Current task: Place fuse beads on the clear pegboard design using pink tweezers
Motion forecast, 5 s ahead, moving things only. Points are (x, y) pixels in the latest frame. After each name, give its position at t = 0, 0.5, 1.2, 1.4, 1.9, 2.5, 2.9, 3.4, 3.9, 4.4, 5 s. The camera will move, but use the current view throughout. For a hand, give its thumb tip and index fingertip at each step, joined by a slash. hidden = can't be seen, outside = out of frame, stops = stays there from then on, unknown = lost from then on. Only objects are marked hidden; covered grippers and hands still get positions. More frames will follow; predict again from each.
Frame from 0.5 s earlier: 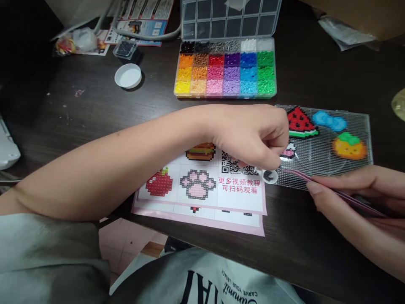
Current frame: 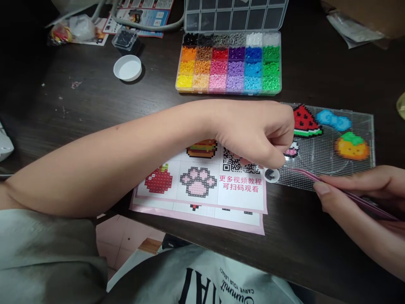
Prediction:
pink tweezers: hidden (337, 190) (330, 187) (330, 186) (328, 196) (320, 197) (319, 197) (330, 190) stops
left hand: (264, 160)/(251, 162) (262, 157)/(257, 169) (253, 153)/(258, 170) (254, 153)/(257, 170) stops

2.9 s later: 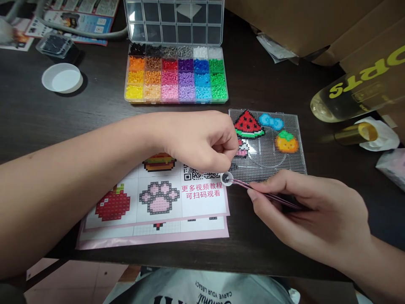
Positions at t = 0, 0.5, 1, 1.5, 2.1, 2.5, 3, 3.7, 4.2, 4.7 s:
pink tweezers: (266, 193) (272, 186) stops
right hand: (255, 190)/(254, 199) (261, 184)/(261, 191) (262, 184)/(258, 191) (264, 185)/(258, 190) stops

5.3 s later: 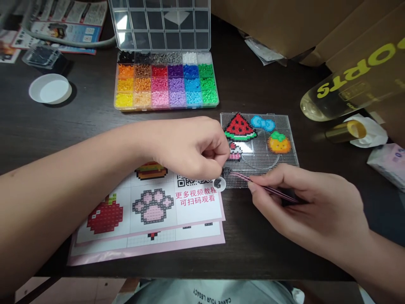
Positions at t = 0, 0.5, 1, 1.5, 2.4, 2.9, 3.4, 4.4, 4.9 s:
pink tweezers: (264, 187) (265, 186) (268, 188) (260, 201) (257, 200) (257, 199) (263, 190) (268, 192) (258, 200)
right hand: (257, 185)/(252, 192) (259, 185)/(254, 195) (263, 188)/(256, 189) (250, 204)/(243, 201) (248, 198)/(247, 208) (246, 197)/(244, 209) (256, 187)/(250, 194) (258, 191)/(254, 195) (246, 196)/(243, 200)

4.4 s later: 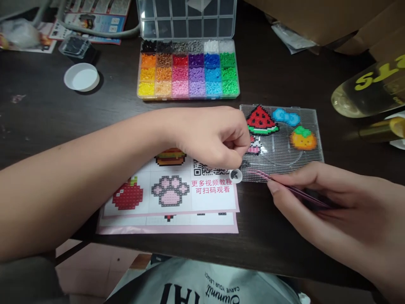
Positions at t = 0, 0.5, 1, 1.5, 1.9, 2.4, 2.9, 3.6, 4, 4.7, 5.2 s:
pink tweezers: (288, 187) (276, 194) (274, 193) (273, 192) (276, 192) (274, 193) (284, 185) (285, 186) (286, 186) (283, 185) (282, 183)
right hand: (276, 186)/(272, 188) (262, 190)/(259, 193) (261, 187)/(259, 198) (263, 191)/(261, 203) (265, 189)/(262, 197) (265, 190)/(262, 201) (277, 182)/(273, 188) (276, 185)/(273, 189) (280, 183)/(275, 190) (279, 184)/(273, 196) (276, 181)/(269, 188)

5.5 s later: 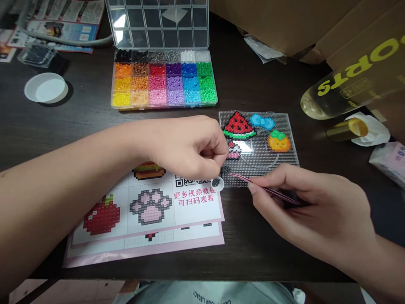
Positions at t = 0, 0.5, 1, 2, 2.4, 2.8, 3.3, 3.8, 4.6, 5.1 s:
pink tweezers: (265, 187) (261, 197) (260, 198) (255, 198) (255, 199) (255, 199) (261, 199) (268, 190) stops
right hand: (257, 187)/(252, 195) (253, 194)/(251, 203) (251, 196)/(248, 207) (244, 197)/(241, 206) (244, 197)/(242, 207) (245, 196)/(241, 206) (250, 195)/(246, 206) (260, 189)/(257, 200) (257, 190)/(255, 190) (259, 190)/(256, 190)

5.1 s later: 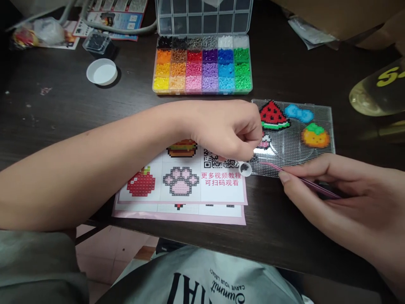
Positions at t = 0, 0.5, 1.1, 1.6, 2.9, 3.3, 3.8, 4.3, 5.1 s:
pink tweezers: (300, 178) (300, 176) (297, 177) (300, 176) (290, 184) (287, 184) (306, 175) (300, 175) (305, 176)
right hand: (290, 179)/(287, 179) (291, 173)/(284, 181) (290, 173)/(282, 181) (289, 172)/(284, 181) (281, 180)/(274, 191) (279, 181)/(275, 192) (292, 172)/(289, 181) (291, 173)/(286, 179) (291, 175)/(286, 179)

